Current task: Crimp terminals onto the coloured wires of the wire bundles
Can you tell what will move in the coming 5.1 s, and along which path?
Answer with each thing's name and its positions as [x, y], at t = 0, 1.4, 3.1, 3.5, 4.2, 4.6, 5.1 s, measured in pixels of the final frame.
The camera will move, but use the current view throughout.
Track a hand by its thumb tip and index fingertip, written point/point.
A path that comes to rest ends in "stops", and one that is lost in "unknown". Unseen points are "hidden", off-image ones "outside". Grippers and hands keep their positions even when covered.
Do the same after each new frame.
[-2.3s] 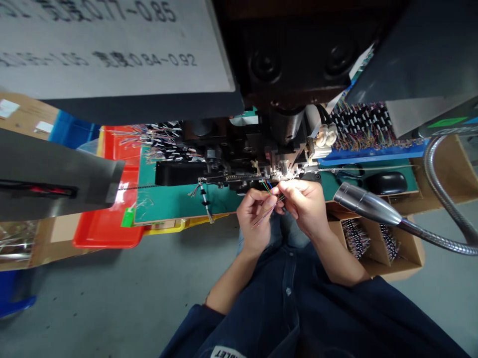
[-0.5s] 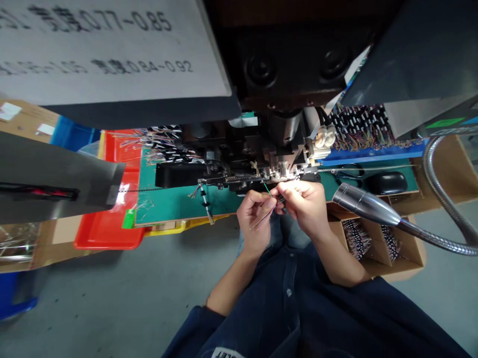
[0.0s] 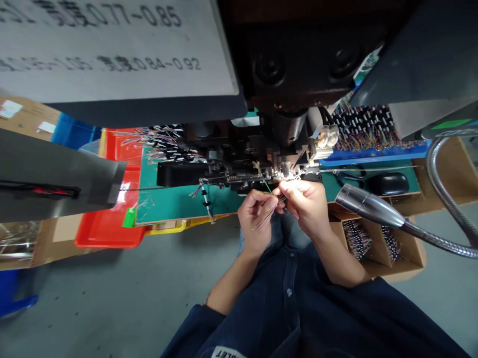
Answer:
black-sleeved coloured wire bundle: [206, 202] [206, 202] [206, 202] [206, 202] [206, 202] [201, 200] [257, 229]
left hand: [275, 197]/[271, 203] [277, 200]/[273, 204] [284, 228]/[284, 228] [280, 224]/[280, 226] [217, 201]/[213, 197] [207, 201]/[203, 202] [264, 232]/[260, 234]

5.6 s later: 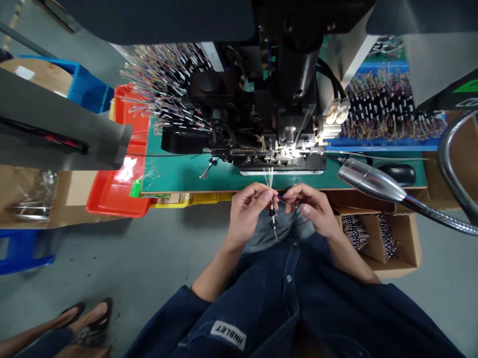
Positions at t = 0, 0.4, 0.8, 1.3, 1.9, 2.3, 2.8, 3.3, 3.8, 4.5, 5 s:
black-sleeved coloured wire bundle: [272, 211] [270, 207] [284, 200] [286, 195] [289, 195] [294, 194] [288, 190] [280, 182] [276, 181] stops
left hand: [271, 191]/[275, 195] [266, 186]/[269, 195] [285, 196]/[283, 201] [291, 199]/[279, 200] [293, 207]/[280, 209] [296, 208]/[287, 206] [293, 195]/[282, 197] [282, 185]/[277, 188] [278, 181]/[272, 184] [276, 177]/[270, 179] [279, 176]/[271, 184]
right hand: [291, 213]/[282, 203] [280, 205]/[287, 221] [292, 191]/[285, 191] [282, 194]/[280, 193] [283, 199]/[286, 201] [289, 182]/[291, 191] [288, 175]/[284, 177] [280, 175]/[273, 176] [280, 162]/[272, 177] [278, 158]/[270, 172] [281, 163]/[274, 177]

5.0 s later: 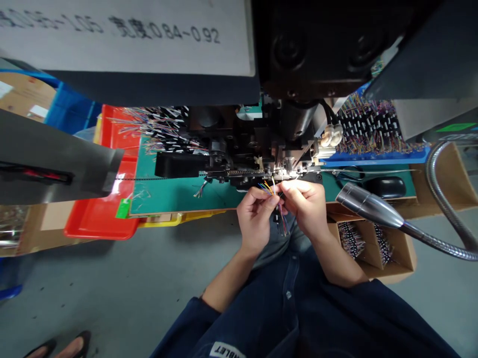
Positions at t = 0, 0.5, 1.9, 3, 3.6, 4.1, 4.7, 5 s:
right hand: [279, 182]/[272, 195] [280, 178]/[272, 191] [274, 182]/[269, 191] [276, 180]/[269, 190] [278, 179]/[272, 193] [272, 186]/[267, 189] [274, 191]/[271, 198] [280, 180]/[274, 196]

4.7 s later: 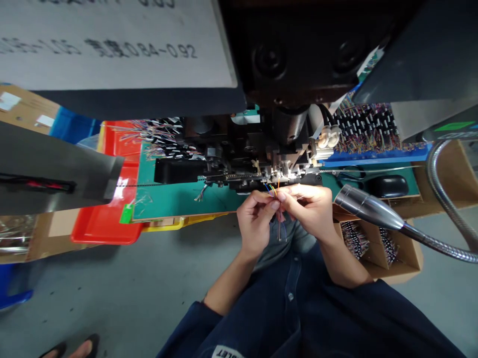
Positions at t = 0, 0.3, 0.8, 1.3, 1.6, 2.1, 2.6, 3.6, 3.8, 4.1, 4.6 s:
right hand: [273, 193]/[270, 201] [279, 182]/[274, 198] [278, 181]/[273, 196] [277, 181]/[271, 194] [275, 179]/[270, 194] [273, 185]/[269, 196] [276, 180]/[271, 196] [276, 179]/[271, 195] [276, 180]/[271, 196] [271, 185]/[268, 194] [277, 180]/[273, 197]

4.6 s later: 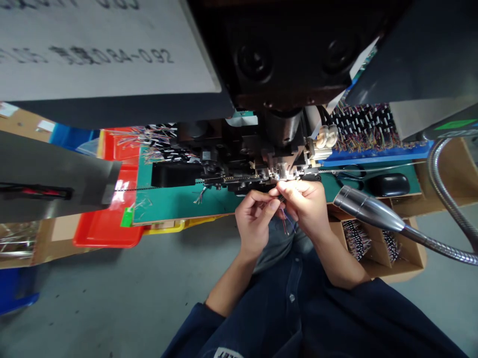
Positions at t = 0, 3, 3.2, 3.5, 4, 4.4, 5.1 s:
black-sleeved coloured wire bundle: [203, 190] [204, 196] [220, 203] [251, 231] [272, 252] [290, 261] [280, 244]
left hand: [276, 200]/[272, 205] [209, 189]/[204, 187] [223, 209]/[219, 209] [256, 235]/[254, 234] [267, 223]/[265, 222] [283, 223]/[275, 222] [270, 212]/[265, 216]

